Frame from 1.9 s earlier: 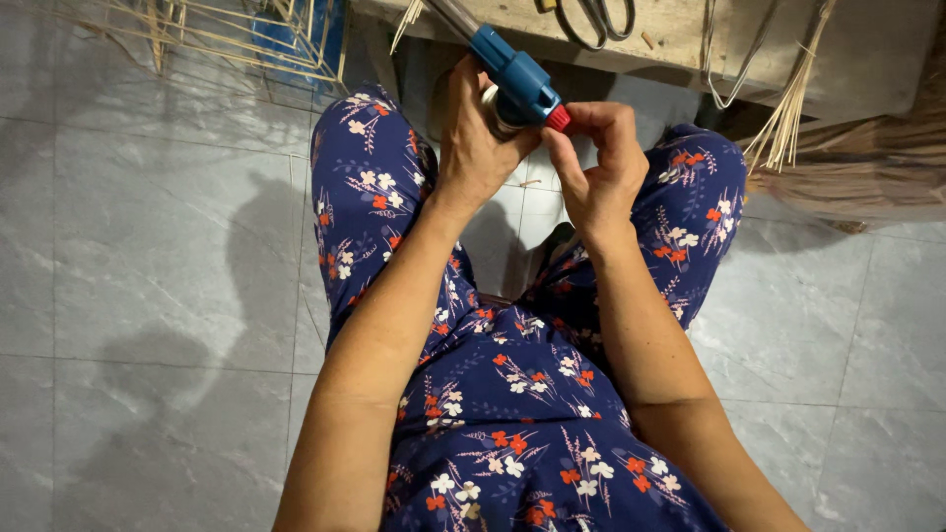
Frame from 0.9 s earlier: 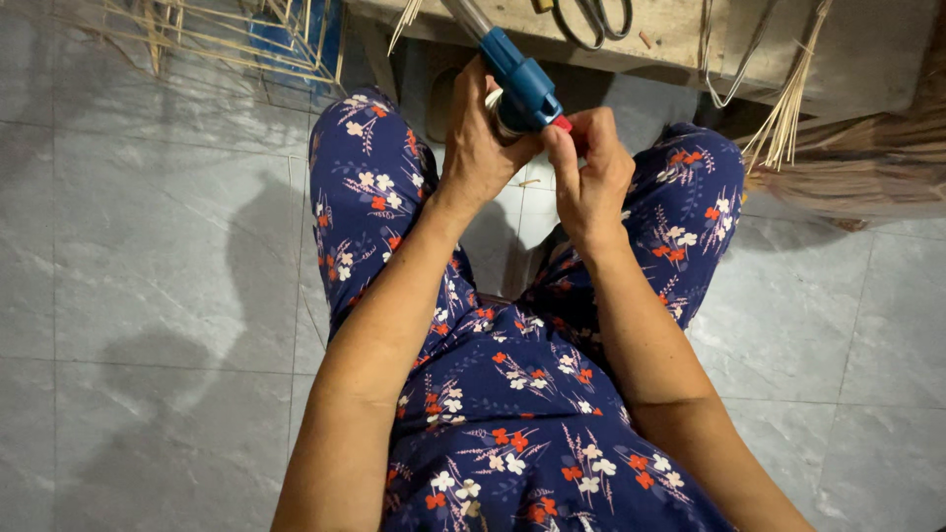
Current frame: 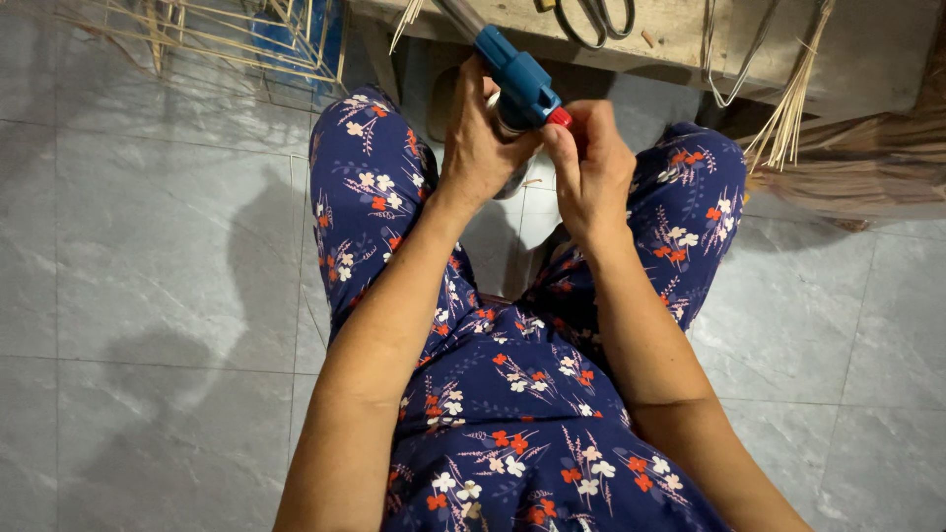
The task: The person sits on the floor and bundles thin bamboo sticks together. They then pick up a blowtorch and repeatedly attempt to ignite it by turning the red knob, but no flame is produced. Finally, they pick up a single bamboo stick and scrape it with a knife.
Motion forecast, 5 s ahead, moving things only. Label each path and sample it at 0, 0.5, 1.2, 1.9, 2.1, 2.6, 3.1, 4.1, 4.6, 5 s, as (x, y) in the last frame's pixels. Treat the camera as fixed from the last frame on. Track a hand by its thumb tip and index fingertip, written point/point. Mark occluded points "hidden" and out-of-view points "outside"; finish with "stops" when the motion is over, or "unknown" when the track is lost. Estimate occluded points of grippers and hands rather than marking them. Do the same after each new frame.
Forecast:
left hand: (557, 127)/(490, 44) (553, 119)/(487, 41) (554, 117)/(490, 39) (552, 118)/(488, 39) (548, 116)/(488, 40) (537, 114)/(480, 44) (527, 110)/(479, 50) (528, 92)/(477, 34) (529, 104)/(486, 55) (535, 104)/(484, 48)
right hand: (551, 123)/(566, 122) (545, 122)/(557, 128) (550, 117)/(549, 144) (539, 116)/(553, 122) (529, 136)/(554, 123) (519, 145)/(544, 137) (521, 139)/(542, 139) (525, 128)/(536, 137) (518, 132)/(539, 140) (519, 156)/(543, 146)

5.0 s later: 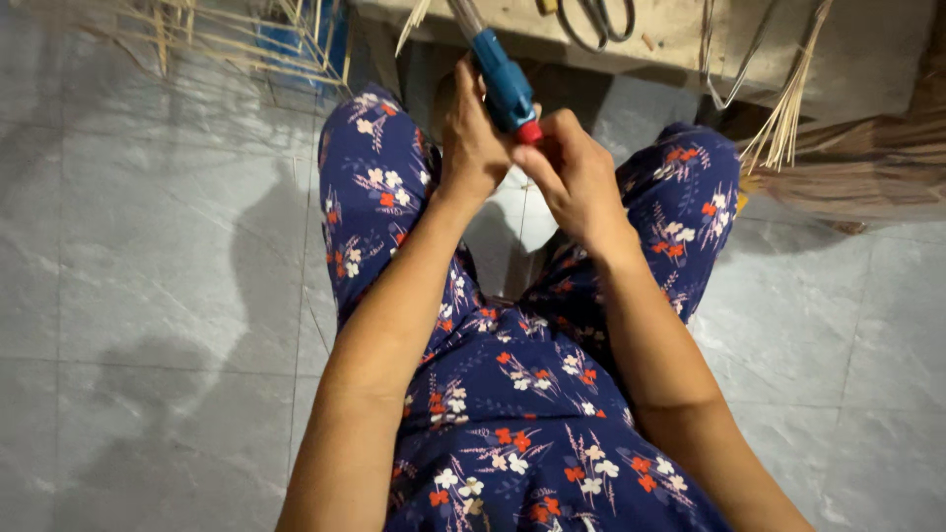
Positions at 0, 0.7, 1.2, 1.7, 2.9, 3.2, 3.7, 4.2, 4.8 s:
blue blowtorch with green gas canister: (504, 96) (548, 117) (727, 24) outside outside outside outside outside outside
left hand: (535, 104)/(484, 49) (569, 166)/(521, 52) (516, 170)/(498, 116) (506, 173)/(499, 139) (629, 49)/outside outside (607, 6)/outside (602, 9)/outside (600, 10)/outside
right hand: (519, 154)/(543, 145) (536, 174)/(564, 101) (688, 71)/(729, 22) outside (620, 50)/outside (594, 81)/outside (633, 2)/outside (615, 2)/outside (614, 15)/outside

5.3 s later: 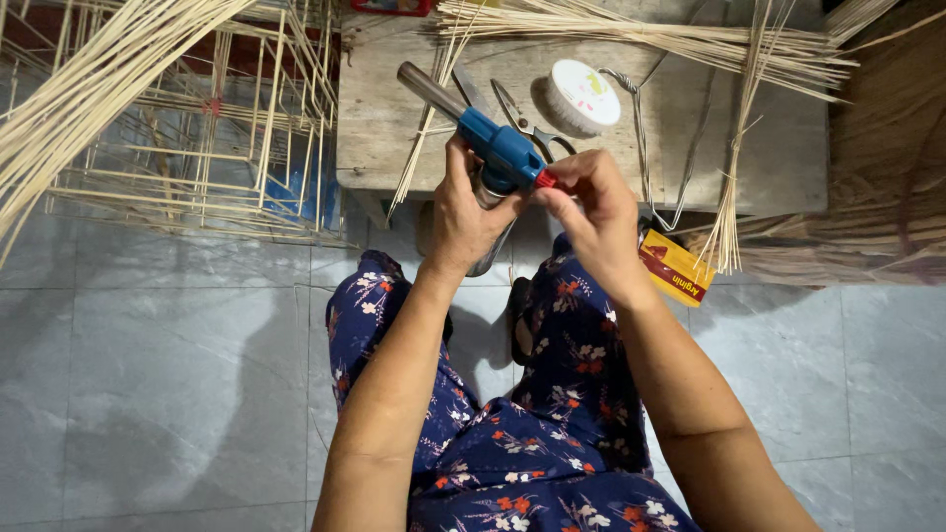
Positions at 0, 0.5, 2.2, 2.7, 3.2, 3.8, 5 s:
blue blowtorch with green gas canister: (497, 177) (498, 177) outside outside outside outside (521, 123)
small tied bundle of bamboo sticks: (429, 114) (429, 114) (429, 114) (422, 105) (398, 128) (403, 144) (399, 138)
left hand: (534, 187)/(476, 123) (531, 188)/(479, 122) (458, 188)/(424, 166) (416, 179)/(424, 167) (412, 180)/(409, 163) (435, 193)/(427, 185) (412, 189)/(410, 166)
right hand: (543, 191)/(557, 171) (541, 191)/(557, 168) outside unknown

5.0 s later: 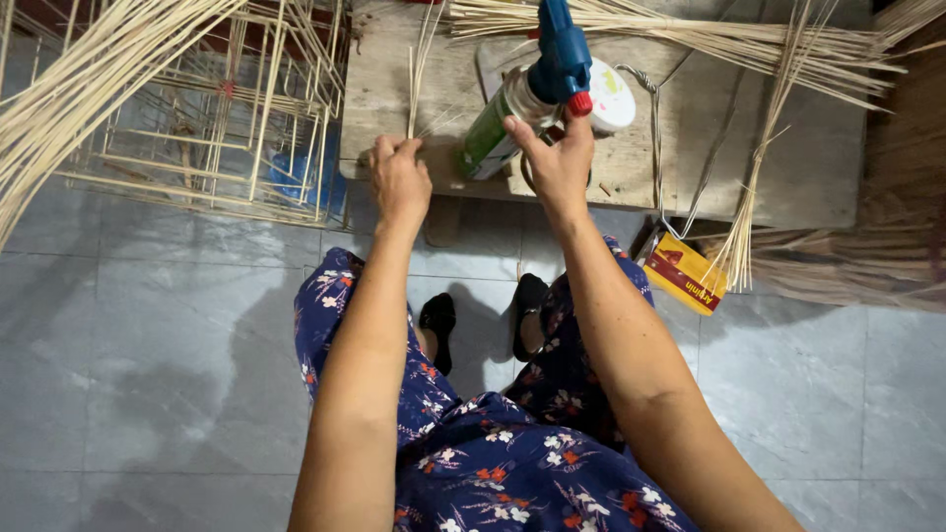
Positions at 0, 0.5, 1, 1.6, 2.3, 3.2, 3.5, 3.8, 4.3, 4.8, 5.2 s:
blue blowtorch with green gas canister: (532, 96) (472, 123) (470, 160) (450, 242) (443, 258) (468, 251) (475, 235) (549, 127) outside outside outside
left hand: (423, 164)/(422, 140) (484, 169)/(441, 94) (495, 210)/(447, 139) (482, 282)/(440, 222) (482, 292)/(433, 235) (496, 287)/(449, 227) (492, 274)/(451, 213) (482, 238)/(446, 170) (430, 200)/(432, 183) stops
right hand: (510, 121)/(545, 82) (472, 153)/(504, 83) (558, 125)/(548, 110) (487, 254)/(510, 232) (488, 261)/(509, 246) (492, 267)/(524, 243) (467, 281)/(502, 204) (520, 181)/(561, 124) outside outside outside

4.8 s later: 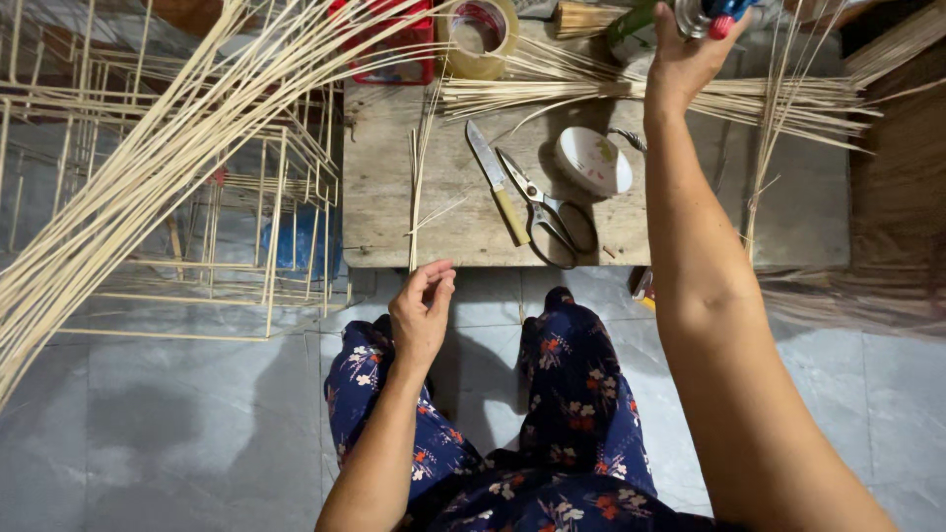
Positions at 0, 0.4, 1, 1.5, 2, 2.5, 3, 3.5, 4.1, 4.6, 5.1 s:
blue blowtorch with green gas canister: (677, 18) (673, 17) (509, 0) outside (516, 0) (501, 81) stops
knife with yellow handle: (497, 185) (497, 185) (497, 185) (497, 185) (497, 185) (497, 185) (497, 185) (504, 202) (536, 244) (514, 258) (539, 254)
left hand: (448, 279)/(446, 262) (447, 277)/(445, 262) (445, 273)/(444, 258) (445, 272)/(442, 256) (444, 272)/(441, 256) (448, 274)/(443, 256) (429, 272)/(426, 262) (426, 277)/(424, 267) (324, 280)/(327, 265) (256, 189)/(231, 176) (234, 243)/(242, 232)
right hand: (659, 11)/outside (639, 12)/(697, 3) outside outside (492, 19)/outside (537, 152)/(542, 136) (511, 221)/(520, 202) (516, 208)/(512, 208) (534, 243)/(524, 233) (524, 241)/(501, 242) (545, 231)/(517, 244)

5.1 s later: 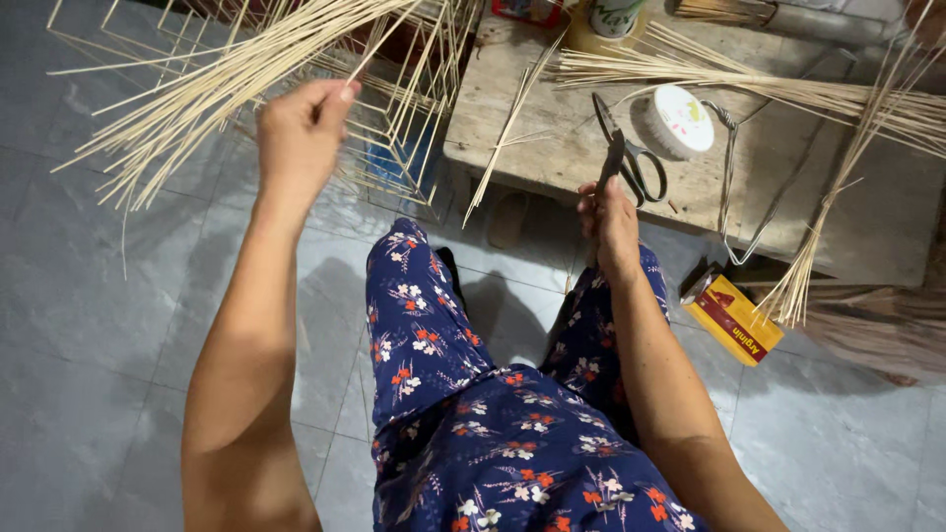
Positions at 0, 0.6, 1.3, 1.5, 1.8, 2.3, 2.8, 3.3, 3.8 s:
knife with yellow handle: (606, 185) (597, 284) (582, 330) (581, 347) (619, 330) (602, 341) (656, 328) (726, 319) (699, 330)
single thin bamboo stick: (381, 38) (530, 153) (648, 248) (680, 251) (660, 272) (665, 274) (650, 287) (614, 305) (618, 242)
left hand: (349, 90)/(357, 85) (442, 273)/(457, 253) (530, 326)/(538, 308) (521, 329)/(525, 322) (488, 350)/(495, 343) (521, 345)/(531, 332) (477, 362)/(487, 351) (457, 362)/(465, 350) (465, 330)/(481, 329)
right hand: (615, 178)/(583, 190) (599, 274)/(589, 259) (587, 330)/(572, 287) (576, 338)/(559, 300) (617, 321)/(605, 287) (600, 334)/(587, 301) (659, 311)/(647, 278) (733, 294)/(729, 269) (683, 322)/(688, 260)

